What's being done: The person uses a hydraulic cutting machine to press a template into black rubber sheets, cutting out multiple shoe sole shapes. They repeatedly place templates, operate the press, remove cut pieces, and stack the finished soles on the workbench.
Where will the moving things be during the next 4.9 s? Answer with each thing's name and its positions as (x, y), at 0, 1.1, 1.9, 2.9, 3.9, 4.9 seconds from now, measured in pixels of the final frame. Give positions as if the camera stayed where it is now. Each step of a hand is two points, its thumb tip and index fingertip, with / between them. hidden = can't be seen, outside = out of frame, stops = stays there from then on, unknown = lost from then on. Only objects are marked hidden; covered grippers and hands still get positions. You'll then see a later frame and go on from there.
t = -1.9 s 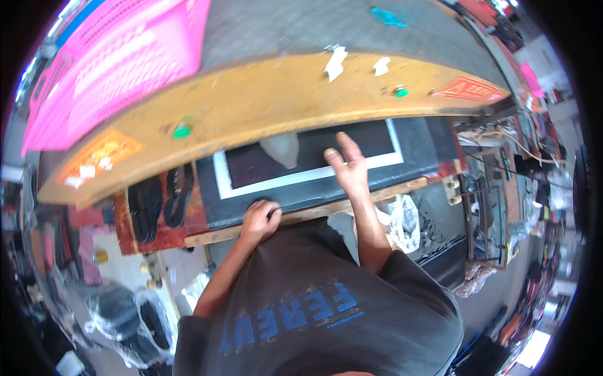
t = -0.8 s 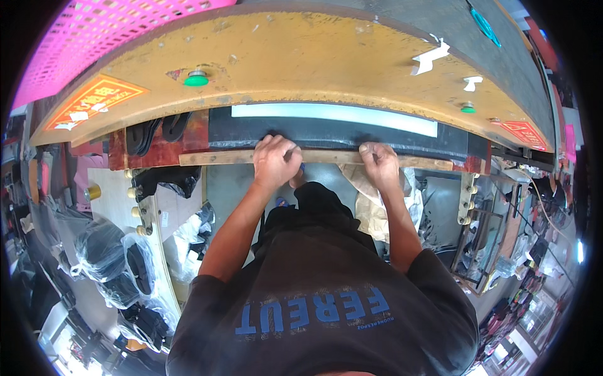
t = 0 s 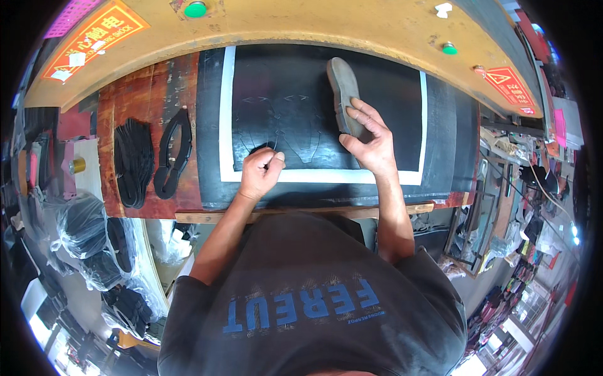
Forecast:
grey sole-shaped cutting die: (345, 96) hidden (340, 61) (372, 106) hidden (364, 96)
sliding wooden press table with black mat: (297, 136) (326, 73) (318, 88) (312, 131) (339, 80) (334, 130)
left hand: (282, 154)/(278, 165) (312, 96)/(307, 97) (319, 116)/(309, 120) (315, 156)/(301, 167) (323, 101)/(313, 105) (330, 152)/(318, 161)
right hand: (343, 138)/(346, 111) (418, 68)/(440, 58) (355, 113)/(357, 116) (365, 139)/(372, 120) (374, 98)/(374, 92) (352, 128)/(365, 100)

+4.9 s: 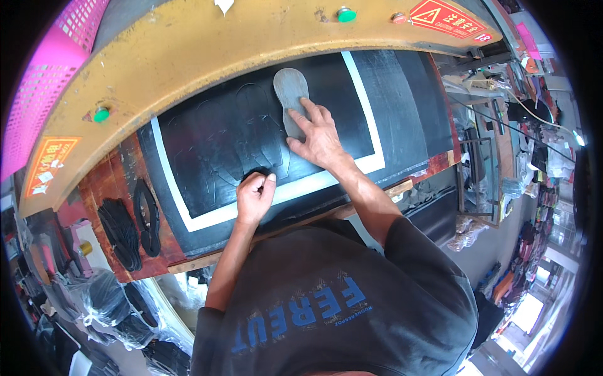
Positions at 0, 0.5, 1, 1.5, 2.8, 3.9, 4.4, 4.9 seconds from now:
grey sole-shaped cutting die: (293, 103) (346, 106) (326, 78) hidden (398, 135) stops
sliding wooden press table with black mat: (264, 150) (264, 150) (266, 127) (257, 100) (247, 128) (274, 169) stops
black rubber sheet: (259, 130) (259, 130) (259, 130) (259, 130) (259, 130) (271, 164) (275, 162) (261, 150)
bunch of black cut rubber soles: hidden hidden hidden hidden hidden (340, 171) (345, 171) (335, 129)
left hand: (274, 176)/(267, 187) (276, 195)/(270, 207) (264, 169)/(259, 175) (247, 121)/(241, 133) (265, 156)/(258, 166) (317, 228)/(323, 221) (333, 198)/(346, 187) (334, 193)/(341, 183)
right hand: (290, 142)/(291, 110) (344, 146)/(343, 120) (348, 86)/(354, 73) (334, 63)/(341, 41) (333, 107)/(338, 98) (355, 178)/(345, 164) (364, 198)/(337, 175) (352, 129)/(340, 124)

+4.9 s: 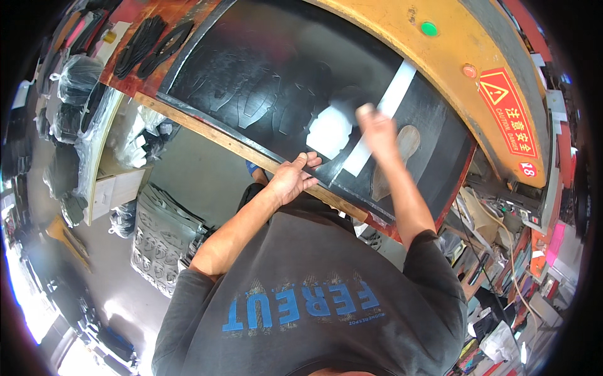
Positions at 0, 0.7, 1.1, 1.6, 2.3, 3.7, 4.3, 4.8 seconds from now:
black rubber sheet: (287, 75) (269, 71) (269, 67) (266, 59) (259, 51) (264, 39) (261, 38) (261, 35)
bunch of black cut rubber soles: (352, 102) (297, 98) (352, 48) (266, 84) outside (213, 61) stops
left hand: (303, 152)/(315, 155) (261, 127)/(278, 122) (267, 129)/(281, 130) (233, 111)/(247, 107) (241, 115)/(253, 121) (189, 89)/(206, 86) (194, 95)/(205, 92) (189, 84)/(205, 83)
right hand: (364, 107)/(359, 101) (287, 143)/(283, 113) (365, 32)/(362, 35) (253, 114)/(248, 94) outside (199, 101)/(197, 73) (203, 104)/(201, 75) (199, 104)/(203, 78)

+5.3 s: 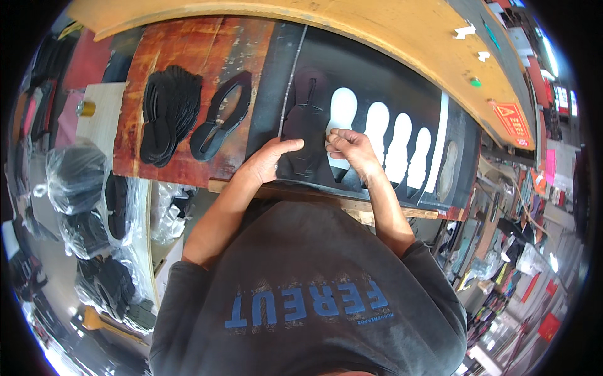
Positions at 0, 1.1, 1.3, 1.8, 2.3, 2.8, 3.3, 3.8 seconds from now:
bunch of black cut rubber soles: (304, 127) (304, 127) (306, 130) (309, 128) (343, 124) (336, 173) (392, 202) (400, 187)
left hand: (302, 144)/(310, 141) (297, 142)/(301, 138) (303, 146)/(309, 140) (290, 111)/(302, 124) (286, 112)/(289, 119) (318, 141)/(331, 126) (317, 135)/(327, 127) (316, 137)/(327, 128)
right hand: (330, 135)/(331, 132) (333, 123)/(329, 129) (311, 113)/(310, 120) (312, 114)/(309, 111) (336, 131)/(335, 117) (313, 184)/(312, 167) (364, 209)/(362, 186) (413, 188)/(413, 176)

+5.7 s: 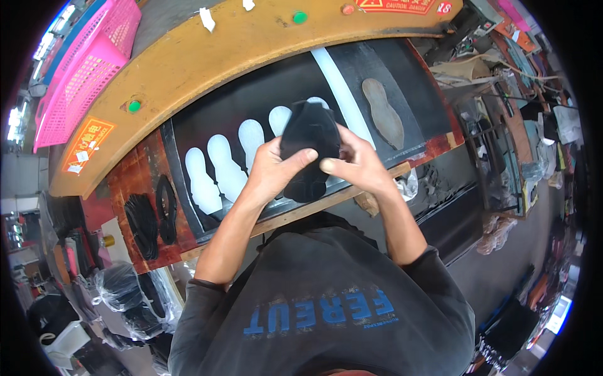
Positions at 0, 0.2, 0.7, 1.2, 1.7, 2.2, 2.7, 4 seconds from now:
bunch of black cut rubber soles: (309, 146) (299, 135) (257, 114) (263, 118) (280, 128) (284, 142) (293, 152) (284, 109)
left hand: (313, 150)/(310, 143) (289, 155)/(256, 122) (262, 125)/(262, 118) (265, 140)/(250, 113) (258, 161)/(264, 152) (261, 163)/(281, 166) (267, 161)/(286, 171) (256, 152)/(251, 147)
right hand: (326, 165)/(320, 138) (298, 133)/(299, 121) (288, 102)/(296, 87) (275, 101)/(273, 106) (305, 95)/(283, 101) (276, 111)/(259, 119) (282, 119)/(273, 130) (299, 88)/(291, 84)

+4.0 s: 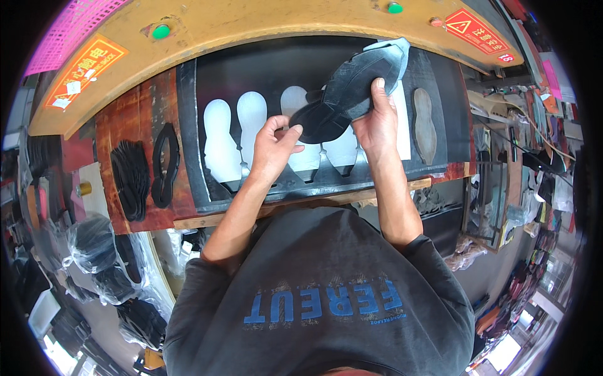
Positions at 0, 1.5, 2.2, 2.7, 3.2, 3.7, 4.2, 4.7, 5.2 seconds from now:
bunch of black cut rubber soles: (351, 92) (349, 116) (332, 107) (314, 131) (307, 131) (332, 120) (388, 137) (431, 173) (429, 178)
left hand: (300, 127)/(293, 118) (296, 147)/(289, 151) (291, 132)/(288, 116) (284, 144)/(284, 126) (291, 144)/(291, 121) (333, 132)/(330, 130) (379, 123)/(380, 144) (431, 168)/(421, 171) (422, 122)/(414, 139)
right hand: (379, 80)/(366, 69) (390, 93)/(373, 82) (366, 106)/(357, 90) (342, 138)/(344, 117) (321, 139)/(319, 114) (363, 106)/(346, 99) (415, 131)/(398, 133) (437, 184)/(425, 178) (449, 223)/(445, 221)

